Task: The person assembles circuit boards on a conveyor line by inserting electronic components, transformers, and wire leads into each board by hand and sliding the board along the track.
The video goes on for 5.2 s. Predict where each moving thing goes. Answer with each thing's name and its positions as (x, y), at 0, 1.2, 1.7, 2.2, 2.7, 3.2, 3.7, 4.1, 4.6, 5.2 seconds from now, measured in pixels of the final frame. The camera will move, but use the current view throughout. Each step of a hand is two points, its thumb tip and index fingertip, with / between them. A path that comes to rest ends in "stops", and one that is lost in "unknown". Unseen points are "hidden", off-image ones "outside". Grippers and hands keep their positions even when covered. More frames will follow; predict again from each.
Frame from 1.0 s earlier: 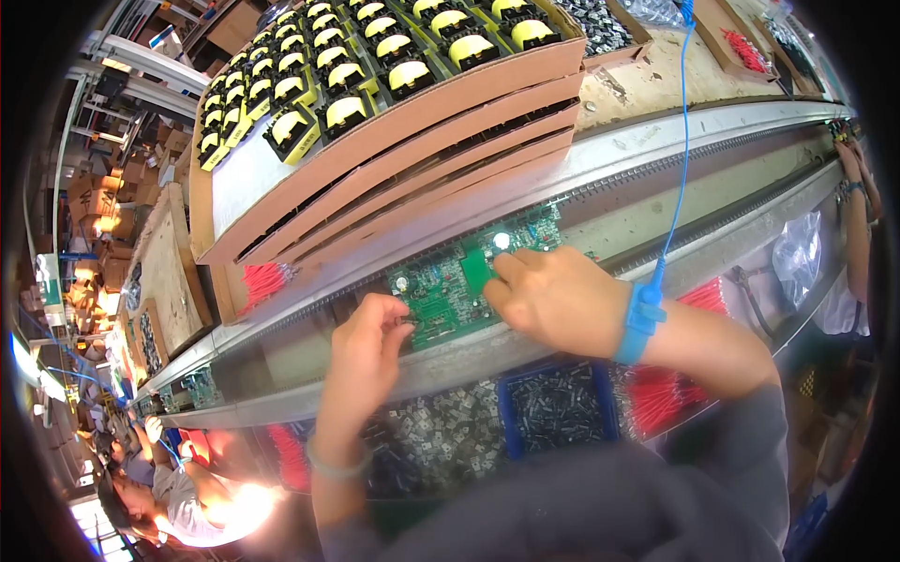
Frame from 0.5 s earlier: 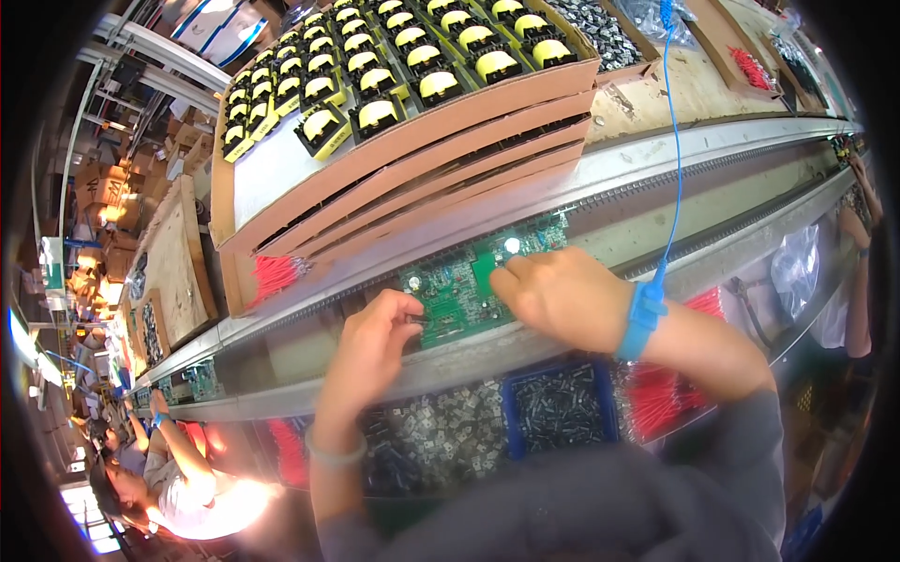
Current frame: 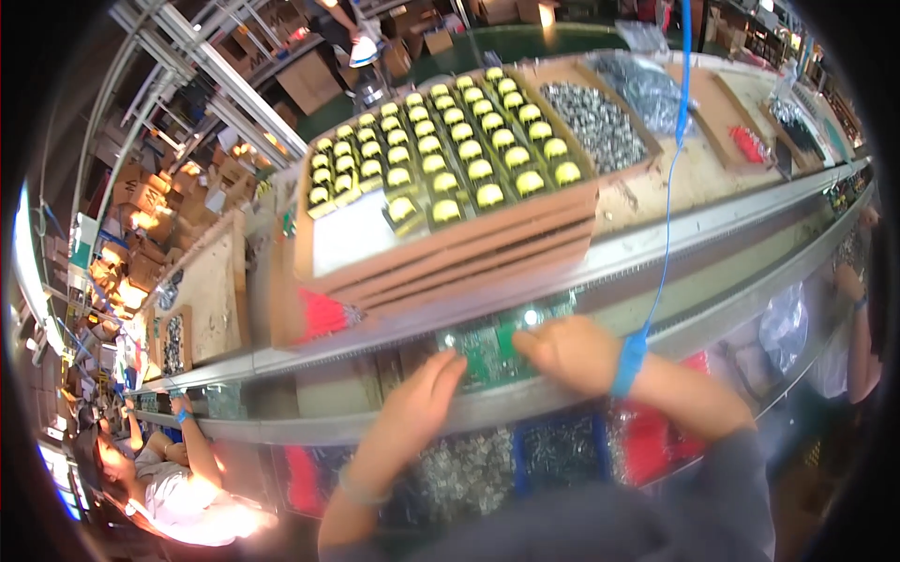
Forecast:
yellow and black transformer: (402, 212) (434, 385) (469, 357) (470, 360) stops
yellow and black transformer: (446, 212) hidden (455, 183) (611, 298) (572, 363) (549, 340) stops
left hand: (444, 390)/(458, 365) (436, 396)/(420, 360) (465, 367)/(462, 344) (464, 372)/(466, 351) (469, 376)/(476, 354) (321, 336)/(323, 318) (316, 312)/(318, 293) (322, 297)/(321, 291) (310, 295)/(311, 277) (344, 383)/(341, 375)
right hand: (536, 356)/(532, 348) (444, 263)/(440, 216) (458, 204)/(456, 171) (631, 301)/(597, 262) (582, 374)/(575, 345) (571, 349)/(551, 335) (566, 350)/(558, 341) (615, 368)/(603, 344) (647, 424)/(647, 415) (649, 420)/(649, 411)

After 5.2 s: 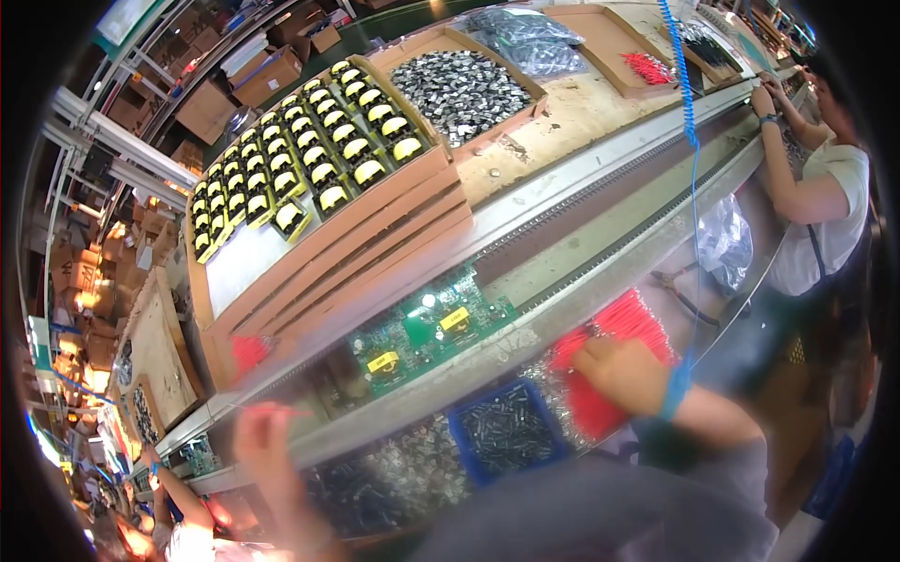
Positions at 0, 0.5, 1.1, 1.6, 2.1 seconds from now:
red wire lead: (285, 413) (401, 301) (421, 294) stops
left hand: (278, 410)/(273, 403) (407, 303)/(400, 298) (426, 297)/(419, 295) stops
right hand: (591, 371)/(588, 362) (596, 373)/(592, 366) (586, 371)/(590, 362) (562, 361)/(560, 346) (560, 353)/(557, 341)

